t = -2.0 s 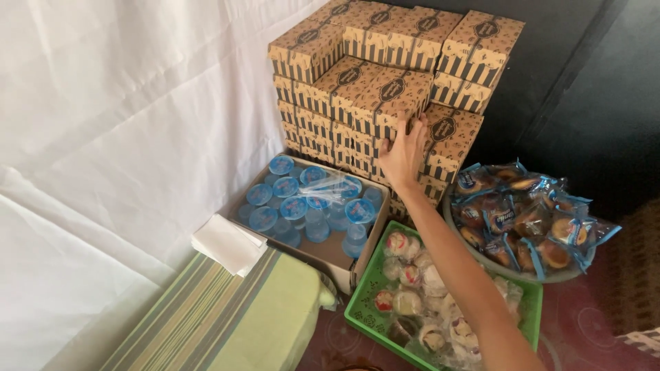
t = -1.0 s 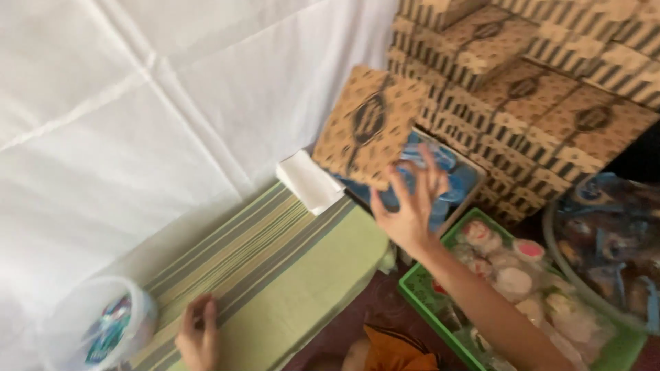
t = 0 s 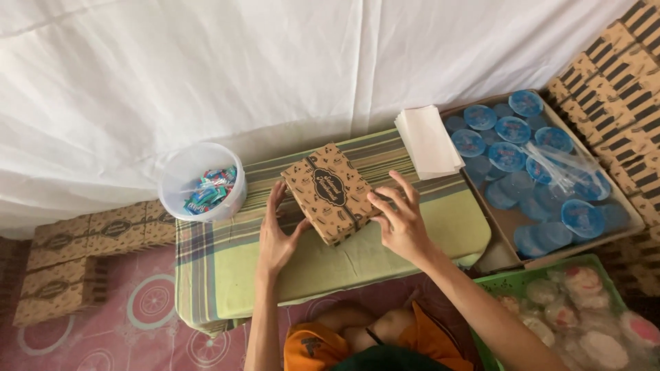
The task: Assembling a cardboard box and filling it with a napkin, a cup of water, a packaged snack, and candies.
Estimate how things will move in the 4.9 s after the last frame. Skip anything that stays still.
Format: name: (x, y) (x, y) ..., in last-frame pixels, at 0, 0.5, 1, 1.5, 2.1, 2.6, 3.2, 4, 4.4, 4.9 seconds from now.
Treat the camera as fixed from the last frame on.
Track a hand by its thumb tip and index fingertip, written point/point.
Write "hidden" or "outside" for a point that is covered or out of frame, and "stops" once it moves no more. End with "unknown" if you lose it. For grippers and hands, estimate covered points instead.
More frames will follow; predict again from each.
patterned brown cardboard snack box: (330, 193) (333, 193) (354, 187) (351, 191) (352, 193) (338, 178) (335, 180) (337, 177) (336, 180) (330, 182)
left hand: (314, 220)/(277, 181) (320, 223)/(277, 178) (298, 216)/(299, 196) (301, 228)/(296, 189) (291, 215)/(296, 198) (299, 217)/(304, 208) (292, 204)/(297, 204) (288, 195)/(300, 189) (192, 185)/(201, 175) (293, 191)/(288, 176)
right hand: (370, 213)/(365, 198) (367, 215)/(375, 193) (401, 186)/(402, 199) (399, 182)/(404, 203) (396, 184)/(404, 207) (374, 206)/(379, 170) (375, 204)/(376, 170) (377, 203)/(376, 170) (376, 205)/(375, 171) (373, 209)/(372, 174)

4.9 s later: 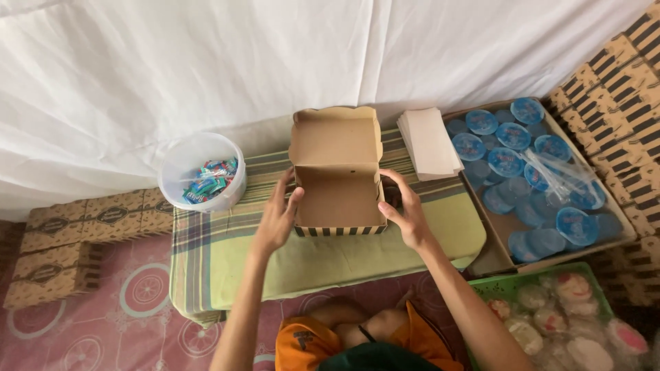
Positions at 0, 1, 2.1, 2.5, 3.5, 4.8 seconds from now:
patterned brown cardboard snack box: (336, 176) (335, 181) (330, 181) (318, 173) stops
white paper napkin: (430, 142) (432, 140) (425, 166) (391, 197) (372, 210) (354, 222)
left hand: (298, 183)/(293, 169) (299, 195)/(294, 179) (297, 195)/(286, 176) (356, 226)/(355, 213) (372, 231)/(374, 210) (318, 207)/(302, 191)
right hand: (376, 206)/(378, 171) (416, 181)/(423, 169) (473, 179)/(456, 181) (453, 183)/(437, 191) (378, 225)/(383, 192) (385, 221)/(417, 177)

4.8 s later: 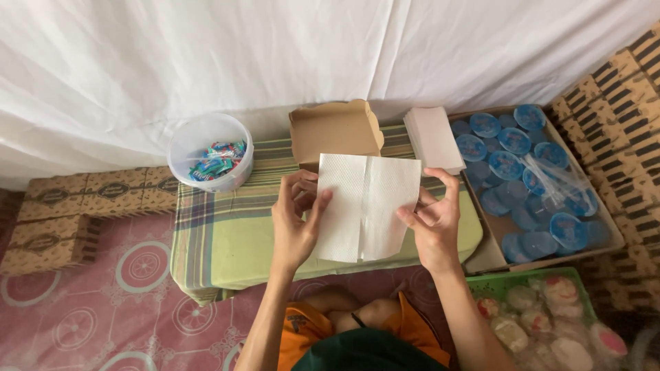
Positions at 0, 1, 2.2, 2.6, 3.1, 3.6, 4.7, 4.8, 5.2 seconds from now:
white paper napkin: (367, 207) (361, 196) (336, 185) (334, 185) (333, 187) (337, 188) stops
left hand: (331, 192)/(316, 175) (310, 199)/(324, 184) (337, 214)/(332, 210) (347, 216)/(341, 208) (348, 220)/(341, 209) (347, 220)/(337, 214) (347, 224)/(343, 218) stops
right hand: (395, 210)/(428, 169) (403, 201)/(397, 177) (343, 166)/(343, 164) (339, 166)/(344, 165) (342, 168)/(345, 163) stops

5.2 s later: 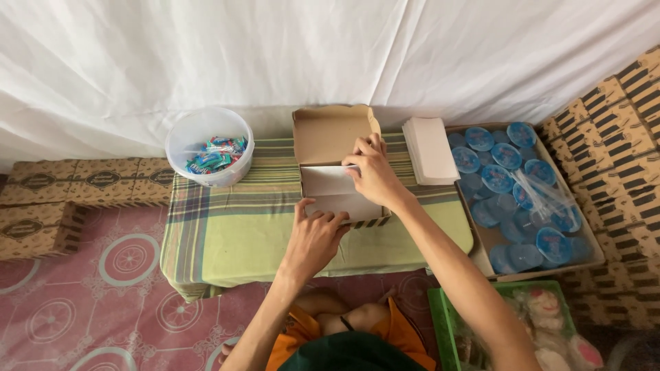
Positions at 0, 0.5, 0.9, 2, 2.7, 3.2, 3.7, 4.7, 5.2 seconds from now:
white paper napkin: (338, 192) (336, 192) (336, 190) (331, 191) (330, 192) (328, 193) (328, 192) (335, 187) (325, 194)
left hand: (346, 226)/(342, 220) (346, 226)/(340, 218) (314, 196)/(310, 180) (308, 184)/(300, 162) stops
right hand: (347, 171)/(345, 169) (343, 171)/(342, 168) (347, 178)/(348, 178) (334, 192)/(330, 178) (337, 190)/(330, 174) (334, 197)/(326, 183) (334, 203)/(331, 190) (331, 210)/(320, 197) (330, 194)/(317, 177)

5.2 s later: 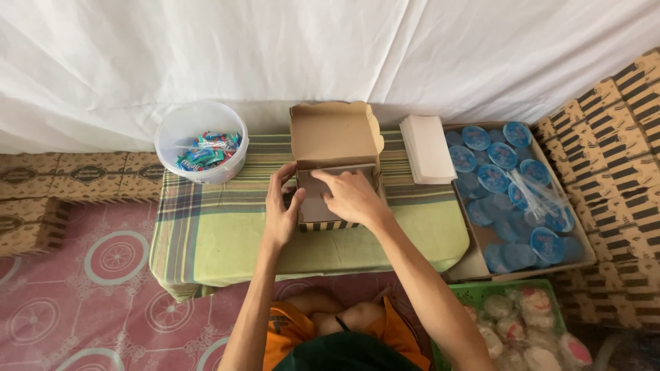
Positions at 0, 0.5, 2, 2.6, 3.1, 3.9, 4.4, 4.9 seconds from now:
white paper napkin: (322, 194) (322, 191) (348, 185) stops
sealed water cup with blue lid: (481, 212) (481, 212) (481, 212) (481, 212) (488, 211) (455, 195) (340, 180) (316, 181)
right hand: (327, 194)/(314, 176) (327, 193)/(315, 170) (461, 187)/(472, 168) (488, 210)/(507, 190) (481, 212)/(491, 201) (456, 216)/(462, 194) (331, 199)/(351, 201) (310, 204)/(325, 203)

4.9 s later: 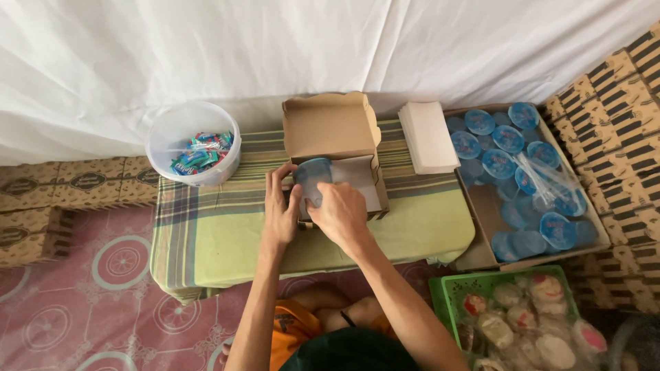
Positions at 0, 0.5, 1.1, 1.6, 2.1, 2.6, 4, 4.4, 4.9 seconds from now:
sealed water cup with blue lid: (313, 180) (310, 182) (307, 193) (308, 196) (310, 194) (310, 193) (306, 195) (304, 195) (314, 199)
thin clear wrapped straw: hidden hidden hidden hidden hidden hidden (352, 162) (346, 163) (322, 180)
left hand: (299, 186)/(298, 168) (296, 185)/(299, 165) (292, 181)/(300, 169) (293, 182)/(299, 170) (295, 182)/(299, 169) (296, 182)/(300, 170) (292, 183)/(297, 171) (291, 184)/(292, 166) (314, 179)/(308, 181)
right hand: (308, 205)/(324, 203) (304, 208)/(326, 211) (311, 209)/(329, 216) (325, 181)/(337, 193) (459, 193)/(462, 186) (484, 215)/(495, 207) (347, 157)/(350, 148) (343, 156)/(342, 155) (337, 170)/(331, 178)

